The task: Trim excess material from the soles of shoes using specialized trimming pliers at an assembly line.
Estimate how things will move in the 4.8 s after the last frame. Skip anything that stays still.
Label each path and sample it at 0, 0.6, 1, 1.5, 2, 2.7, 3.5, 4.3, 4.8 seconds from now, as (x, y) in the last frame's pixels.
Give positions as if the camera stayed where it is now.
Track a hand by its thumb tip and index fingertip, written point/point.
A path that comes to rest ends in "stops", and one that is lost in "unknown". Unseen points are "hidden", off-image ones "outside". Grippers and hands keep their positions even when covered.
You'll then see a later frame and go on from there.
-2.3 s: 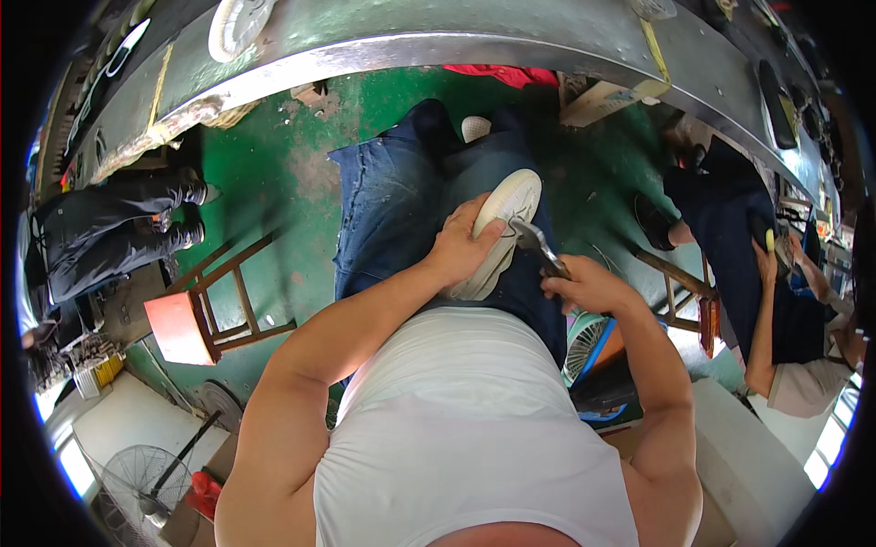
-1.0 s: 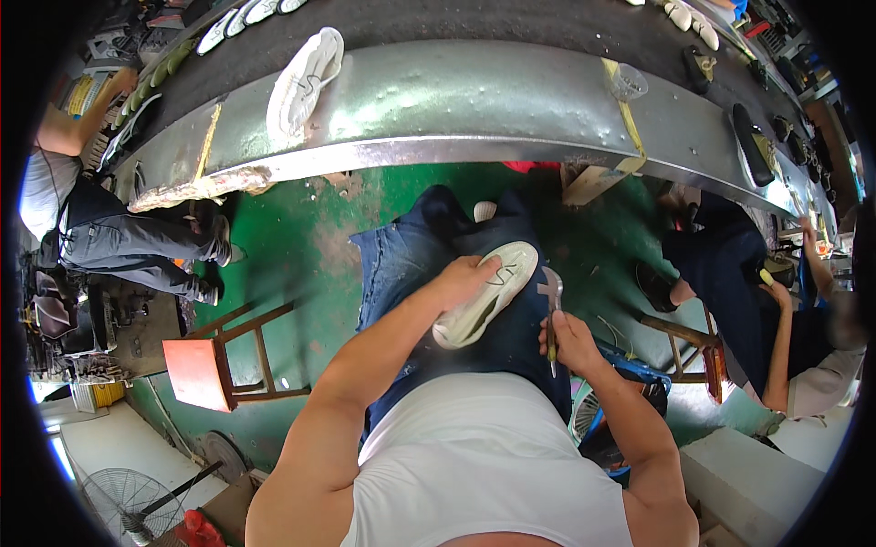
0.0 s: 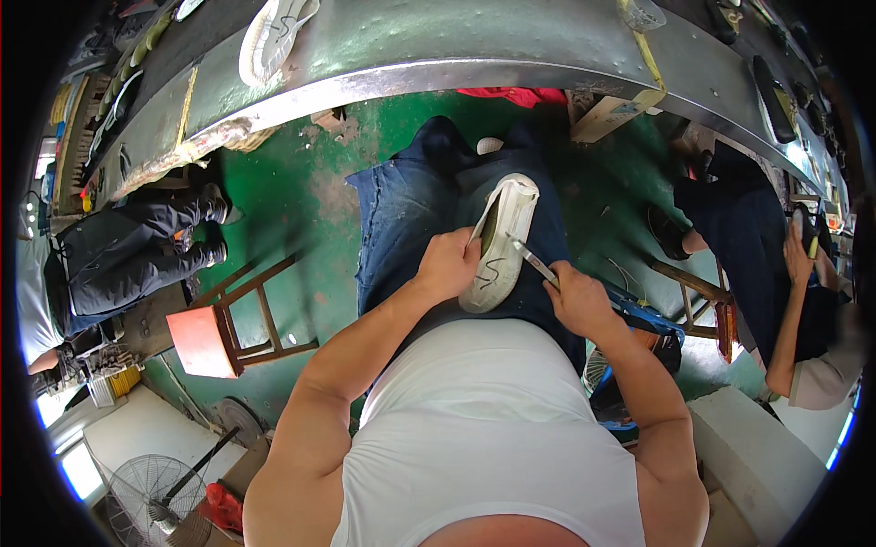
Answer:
metal shoe pliers: (537, 264) (521, 276) (521, 267) (506, 276) (508, 246) (543, 237) (521, 224) (695, 65) (700, 57)
white loafer: (498, 243) (499, 244) (503, 245) (488, 236) (489, 237) (492, 232) (493, 240) (517, 67) outside
left hand: (475, 238)/(478, 237) (493, 292)/(478, 235) (496, 288)/(474, 235) (454, 232)/(464, 226) (467, 243)/(462, 224) (491, 254)/(501, 218) (482, 261)/(465, 221) (500, 88)/(479, 46) outside
right hand: (545, 287)/(555, 272) (548, 294)/(544, 265) (554, 293)/(553, 279) (518, 297)/(525, 285) (544, 268)/(540, 255) (555, 265)/(561, 270) (530, 246)/(542, 261) (697, 85)/(706, 89) (704, 62)/(719, 68)

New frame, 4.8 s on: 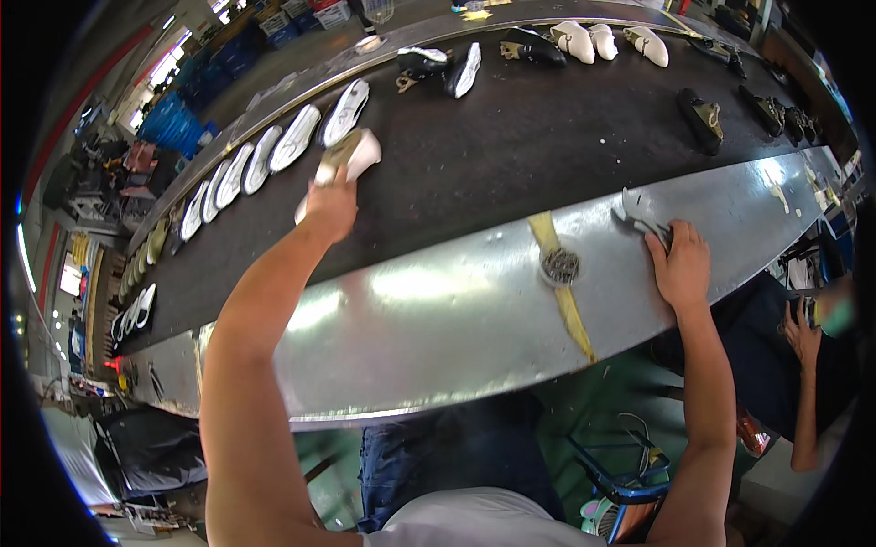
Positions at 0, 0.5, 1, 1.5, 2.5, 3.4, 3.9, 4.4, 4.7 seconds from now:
metal shoe pliers: (647, 228) (652, 241) (651, 238) (649, 243) (585, 376) (599, 432) (575, 500) (523, 538) (543, 541)
white loafer: (342, 168) (360, 173) stops
black loafer with white sole: (422, 63) (426, 61) (417, 68) (423, 69) (291, 334) hidden hidden (299, 379) (299, 379)
black loafer with white sole: (463, 70) (463, 70) (470, 67) (482, 69) (367, 337) (375, 358) stops
blue denim cloth: (452, 451) (452, 451) (452, 451) (452, 451) (452, 451) (412, 505) (428, 506) (418, 523) (401, 546)
left hand: (342, 200)/(346, 171) (456, 60)/(444, 58) (474, 73)/(445, 83) (480, 84)/(455, 75) (344, 379)/(312, 353) (285, 478)/(287, 469) (346, 530)/(340, 525) outside outside
right hand: (652, 235)/(671, 226) (653, 254)/(672, 241) (651, 253)/(670, 238) (649, 256)/(669, 243) (580, 400)/(592, 385) (586, 449)/(592, 442) (575, 508)/(583, 498) outside/(521, 541) outside

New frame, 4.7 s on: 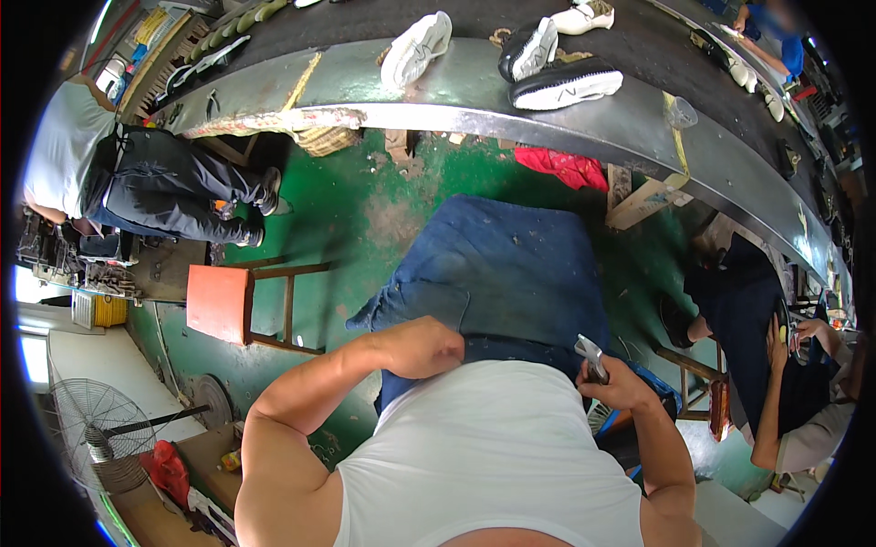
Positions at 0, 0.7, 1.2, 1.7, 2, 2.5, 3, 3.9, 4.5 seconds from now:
metal shoe pliers: (593, 360) (590, 290) (592, 291) (550, 283) (528, 266) (520, 254) (554, 287) (557, 250) (581, 279)
white loafer: (415, 51) (397, 69) (521, 282) (504, 258) (494, 264) (488, 266) (494, 258) (520, 264) (535, 273)
blue denim cloth: (490, 278) (471, 260) stops
left hand: (454, 357)/(453, 354) (392, 101)/(387, 94) (534, 286)/(520, 257) (513, 234)/(515, 200) (490, 235)/(490, 206) (481, 230)/(492, 208) (492, 251)/(488, 214) (529, 250)/(520, 225) (516, 295)/(532, 260)
right hand: (579, 386)/(583, 374) (580, 322)/(579, 311) (578, 308)/(575, 305) (554, 314)/(550, 299) (531, 297)/(518, 292) (524, 280)/(528, 278) (553, 309)/(551, 298) (537, 267)/(542, 273) (575, 310)/(582, 298)

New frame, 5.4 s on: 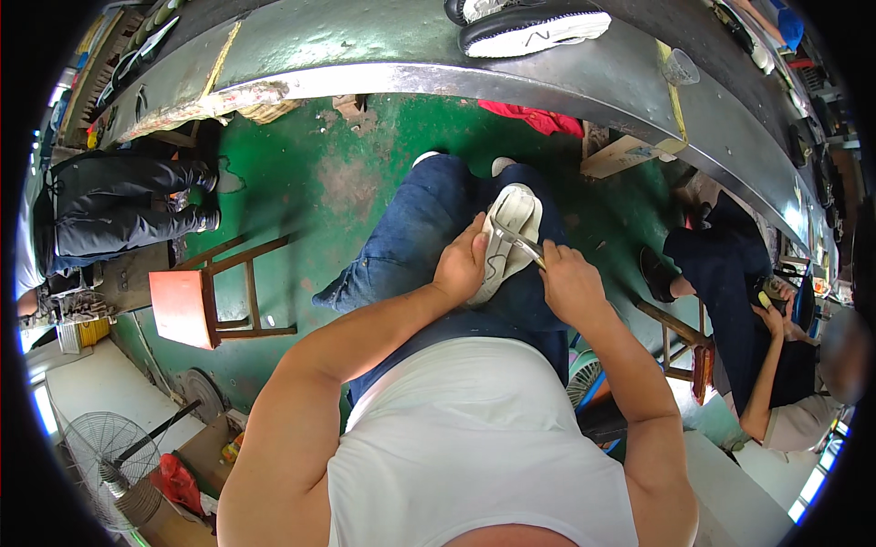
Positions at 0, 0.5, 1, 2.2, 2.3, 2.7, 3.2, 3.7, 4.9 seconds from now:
metal shoe pliers: (523, 245) (540, 214) (525, 260) (526, 262) (518, 261) (526, 266) (526, 266) (570, 266) (528, 295)
white loafer: (504, 241) (506, 242) (505, 247) (492, 262) (490, 261) (495, 256) (499, 256) (501, 257) (507, 263)
left hand: (482, 234)/(483, 216) (503, 260)/(510, 222) (488, 283)/(477, 229) (477, 235)/(485, 224) (476, 231)/(485, 223) (495, 229)/(497, 217) (501, 227)/(498, 218) (521, 232)/(511, 226) (526, 248)/(521, 237)
right hand: (543, 271)/(548, 254) (541, 252)/(550, 249) (532, 282)/(537, 278) (542, 291)/(554, 288) (531, 287)/(542, 287) (523, 287)/(526, 301) (522, 286)/(525, 299) (575, 287)/(561, 291) (545, 315)/(545, 296)

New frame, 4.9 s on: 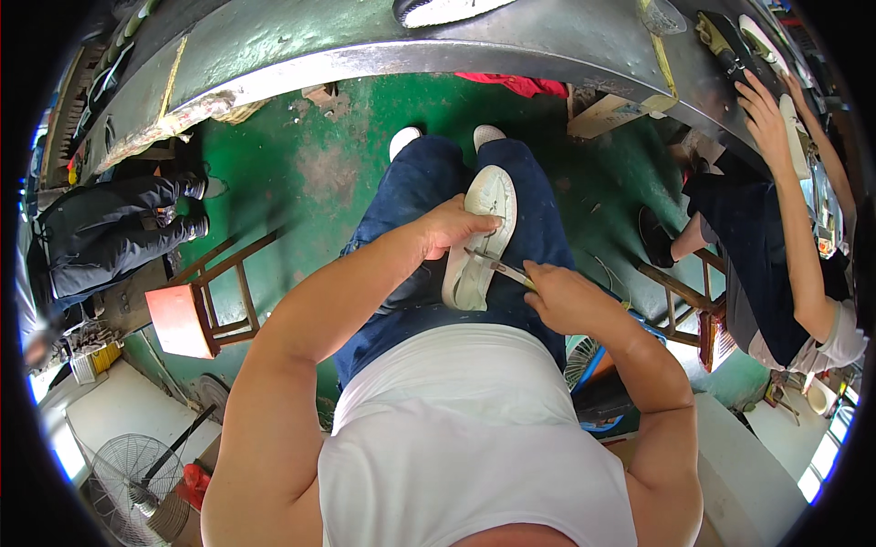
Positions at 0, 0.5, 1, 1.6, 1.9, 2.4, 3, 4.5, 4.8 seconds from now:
metal shoe pliers: (505, 271) (516, 288) (540, 300) (592, 220) (670, 118) (748, 103) (756, 133) (753, 101) (766, 159)
white loafer: (480, 238) (481, 238) (480, 235) (398, 211) outside outside outside stops
black loafer with white sole: (725, 48) (725, 48) (725, 48) (725, 48) (725, 48) (714, 48) (714, 68) (718, 53) (732, 95)
pale loafer with white sole: hidden hidden hidden hidden outside outside outside (214, 28) (214, 28)
pale loafer with white sole: hidden hidden hidden hidden outside outside outside (178, 55) (178, 55)
left hand: (499, 221)/(495, 208) (490, 250)/(472, 202) (477, 282)/(450, 223) (373, 258)/(408, 201) outside outside outside outside (580, 108)/(571, 40)
right hand: (525, 291)/(525, 270) (530, 310)/(536, 304) (545, 324)/(554, 319) (588, 249)/(591, 248) (668, 139)/(688, 122) (726, 103)/(756, 114) (723, 133)/(751, 135) (726, 94)/(736, 109) (736, 145)/(737, 140)

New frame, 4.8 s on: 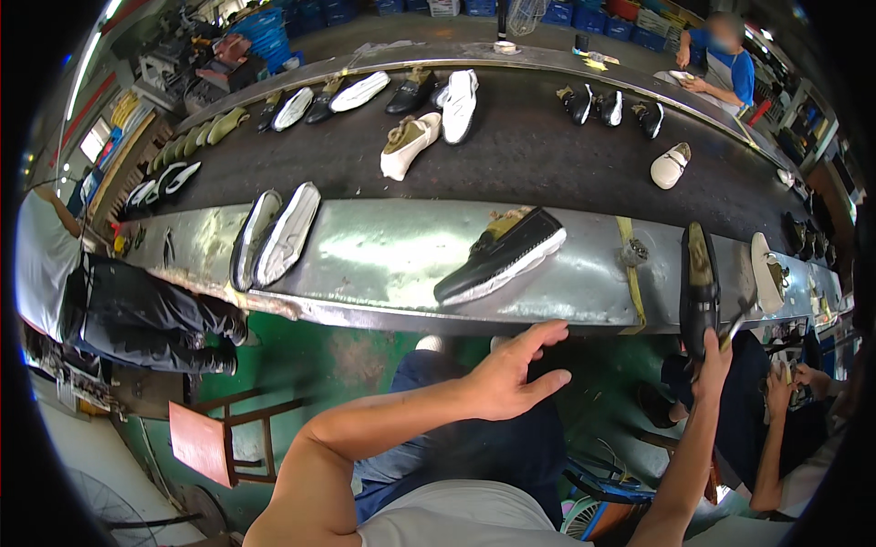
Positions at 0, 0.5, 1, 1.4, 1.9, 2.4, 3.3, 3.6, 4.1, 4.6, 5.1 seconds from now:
metal shoe pliers: (734, 328) (583, 447) (534, 462) (516, 417) (542, 363) (513, 444) (518, 450) (518, 440) (508, 430) (511, 436) (517, 442)
black loafer with white sole: (699, 290) (516, 432) (488, 438) (478, 444) (498, 458) (483, 442) stops
left hand: (563, 379)/(562, 322) (511, 395)/(507, 388) (507, 412)/(505, 381) (477, 429)/(490, 387) (510, 444)/(521, 412) (481, 408)/(485, 384) (483, 403)/(488, 387) (488, 410)/(488, 386) (479, 415)/(491, 392) (490, 418)/(495, 394) (495, 420)/(503, 399)
right hand: (705, 331)/(708, 322) (558, 472)/(566, 463) (526, 486)/(531, 478) (495, 447)/(514, 422) (530, 392)/(535, 380) (506, 464)/(499, 463) (517, 468)/(513, 467) (513, 456)/(511, 459) (510, 452)/(519, 449) (521, 464)/(527, 459) (524, 472)/(532, 468)

